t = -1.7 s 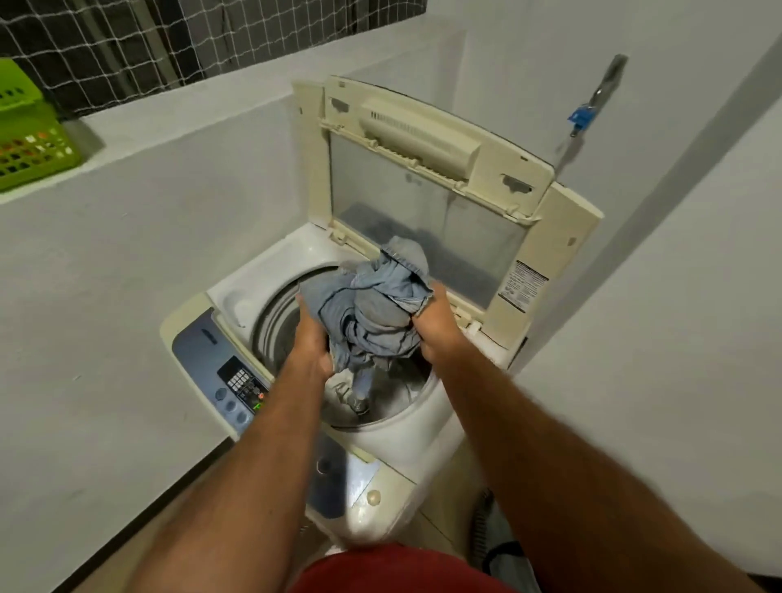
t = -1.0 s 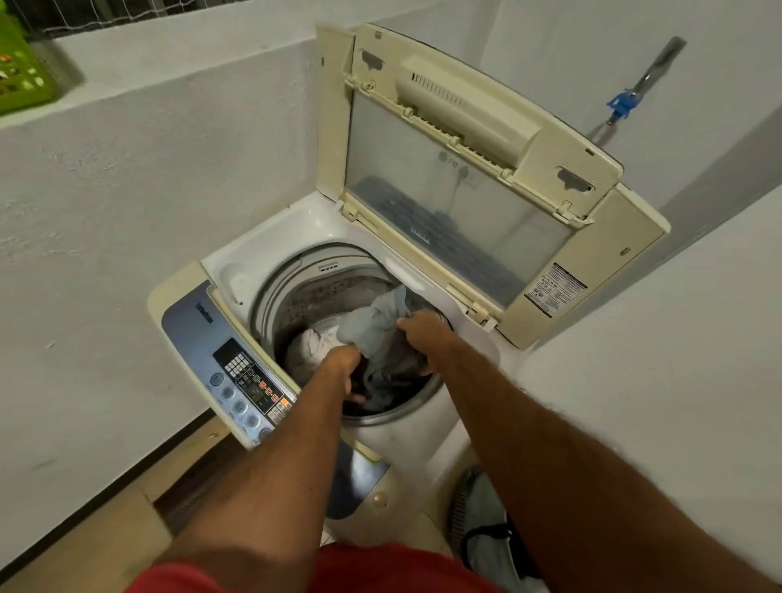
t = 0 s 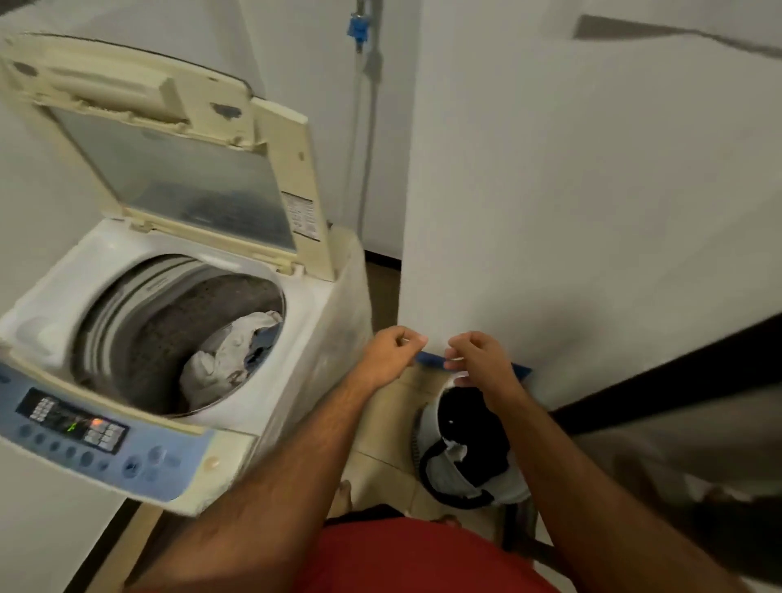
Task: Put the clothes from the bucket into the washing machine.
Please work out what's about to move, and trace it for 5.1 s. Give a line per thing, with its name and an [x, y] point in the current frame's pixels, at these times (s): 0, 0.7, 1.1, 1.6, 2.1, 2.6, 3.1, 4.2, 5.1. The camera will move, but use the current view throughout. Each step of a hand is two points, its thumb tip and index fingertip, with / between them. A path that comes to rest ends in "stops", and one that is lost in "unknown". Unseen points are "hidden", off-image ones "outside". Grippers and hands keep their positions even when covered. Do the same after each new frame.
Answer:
black trousers: [473, 430] [473, 430] [473, 430] [480, 422] [481, 415] [540, 371] [561, 320] [644, 273] [654, 257]
left hand: [425, 338]/[422, 346] [499, 411]/[493, 414] [483, 428]/[478, 429] [461, 412]/[464, 411] [472, 407]/[473, 401] [581, 311]/[578, 315] [660, 209]/[643, 200] [621, 222]/[587, 238] [694, 184]/[718, 223]
right hand: [451, 343]/[450, 350] [539, 449]/[540, 456] [496, 465]/[500, 465] [442, 438]/[441, 436] [500, 419]/[498, 425] [623, 306]/[624, 306] [646, 247]/[667, 212] [756, 198]/[775, 159] [722, 238]/[701, 223]

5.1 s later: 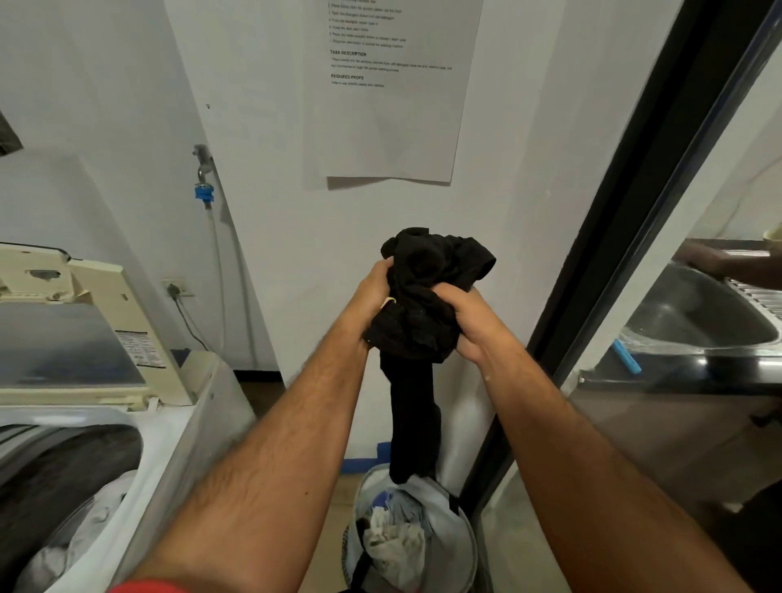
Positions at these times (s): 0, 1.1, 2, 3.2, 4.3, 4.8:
black trousers: [422, 312] [422, 298] [407, 277] [84, 424] [15, 565] [15, 565]
left hand: [400, 260]/[415, 281] [378, 272]/[412, 288] [367, 302]/[382, 306] outside [21, 454]/[48, 465] [303, 424]/[298, 440]
right hand: [419, 290]/[411, 283] [419, 277]/[412, 279] [405, 241]/[408, 253] outside/[15, 401] [64, 455]/[67, 459] [354, 420]/[352, 428]

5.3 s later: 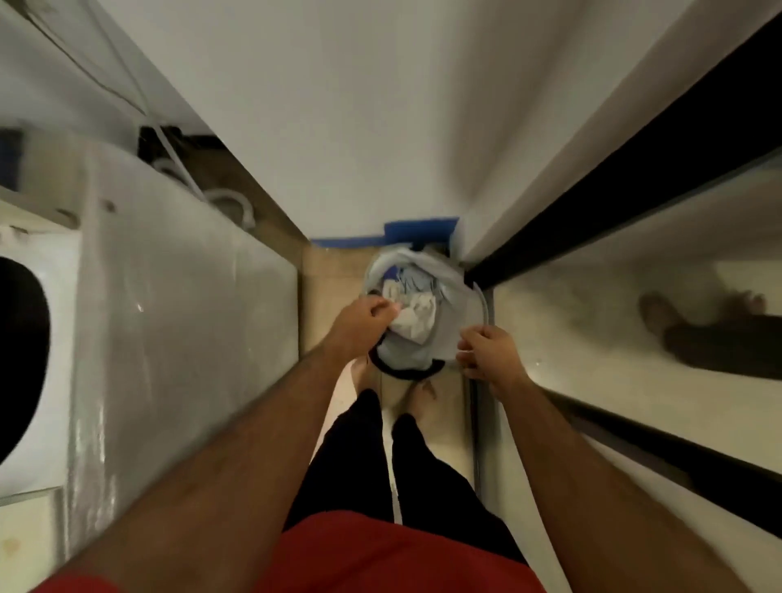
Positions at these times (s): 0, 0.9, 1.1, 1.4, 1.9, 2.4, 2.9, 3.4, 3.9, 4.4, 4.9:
off-white cloth: [413, 314] [419, 316] [416, 317] [415, 318] [439, 282] [412, 234] [397, 202] [266, 205] [96, 281] [64, 316] [67, 339]
left hand: [396, 307]/[387, 328] [391, 284]/[395, 294] [389, 286]/[393, 292] [399, 293]/[407, 311] [435, 288]/[441, 283] [394, 243]/[414, 253] [360, 199]/[395, 195] [138, 216]/[212, 215] outside outside outside
right hand: [464, 332]/[462, 341] [390, 339]/[395, 320] [404, 328]/[403, 333] [422, 307]/[417, 311] [450, 269]/[450, 274] [423, 212]/[408, 219] [394, 177]/[368, 199] [157, 194]/[156, 200] outside outside outside

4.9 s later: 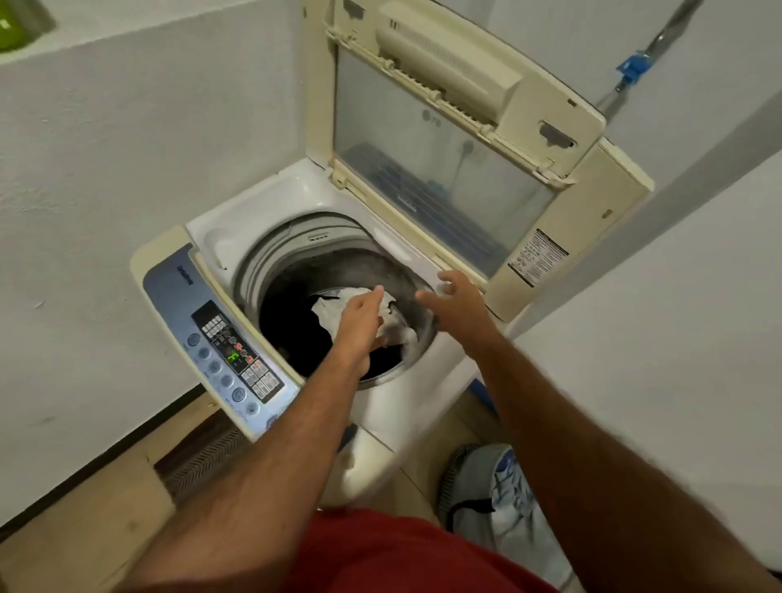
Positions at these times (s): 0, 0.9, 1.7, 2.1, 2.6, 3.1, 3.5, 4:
grey and blue garment: [514, 489] [514, 489] [514, 489] [514, 489] [522, 491] [559, 540] [643, 567] [740, 578]
left hand: [381, 287]/[385, 295] [636, 542]/[619, 538] [543, 512]/[532, 502] [515, 489]/[503, 495] [508, 473]/[493, 488] [539, 517]/[537, 525] [629, 560]/[627, 553] [736, 511]/[741, 539]
right hand: [416, 293]/[436, 275] [662, 577]/[670, 589] [531, 526]/[532, 531] [508, 491]/[531, 485] [531, 496]/[529, 500] [593, 555]/[591, 553] outside/[693, 580] [753, 576]/[762, 544]

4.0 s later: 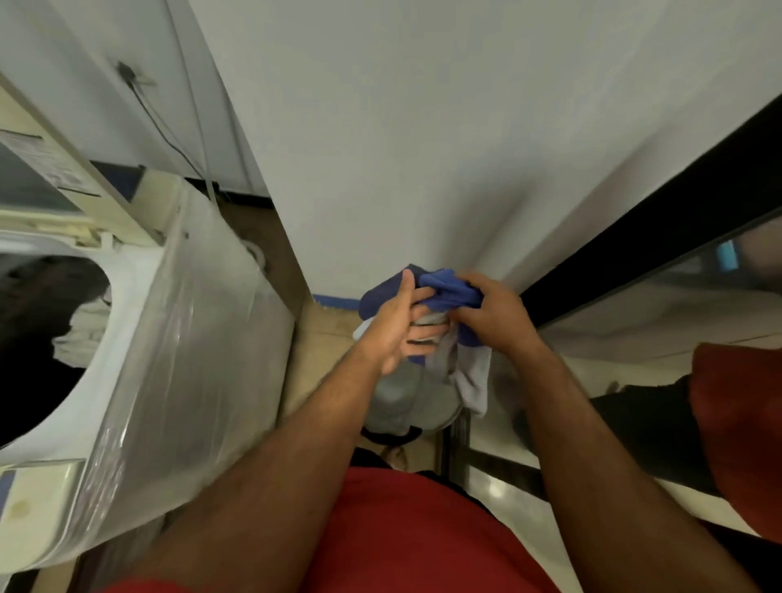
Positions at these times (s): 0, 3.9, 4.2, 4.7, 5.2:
grey and blue garment: [440, 318] outside [17, 344] [65, 351] [60, 313]
left hand: [406, 271]/[435, 287] outside outside outside outside
right hand: [454, 308]/[453, 279] outside outside outside outside

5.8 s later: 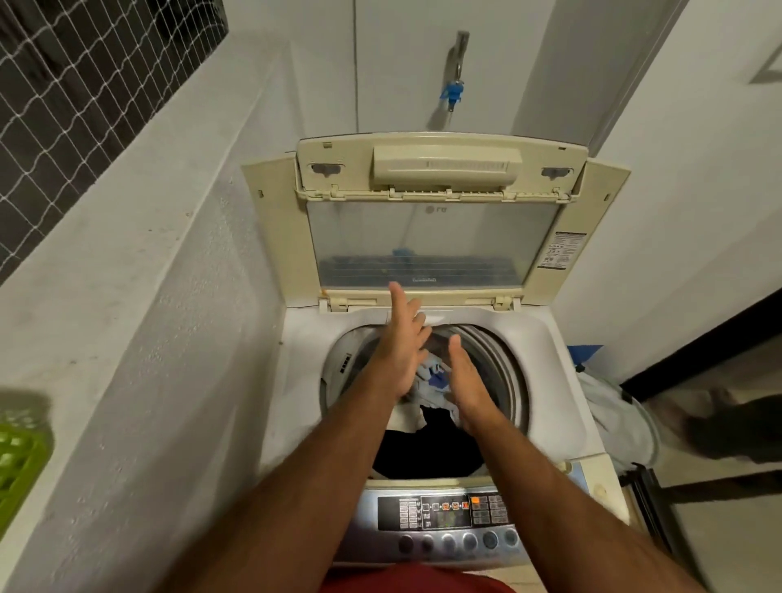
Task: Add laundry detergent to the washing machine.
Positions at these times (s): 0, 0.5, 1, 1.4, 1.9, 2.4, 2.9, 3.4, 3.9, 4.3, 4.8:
left hand: [394, 290]/[422, 308] [381, 295]/[420, 322] [392, 302]/[397, 321] [396, 308]/[405, 317] [394, 310]/[396, 323] [399, 324]/[401, 330] [390, 343]/[396, 344] [401, 324]/[417, 332] [262, 342]/[274, 326] outside outside
right hand: [447, 335]/[434, 339] [399, 339]/[396, 322] [449, 316]/[441, 325] [452, 305]/[433, 315] [445, 307]/[440, 325] [443, 324]/[436, 334] [463, 352]/[455, 351] [406, 348]/[383, 332] [282, 349]/[282, 350] outside outside

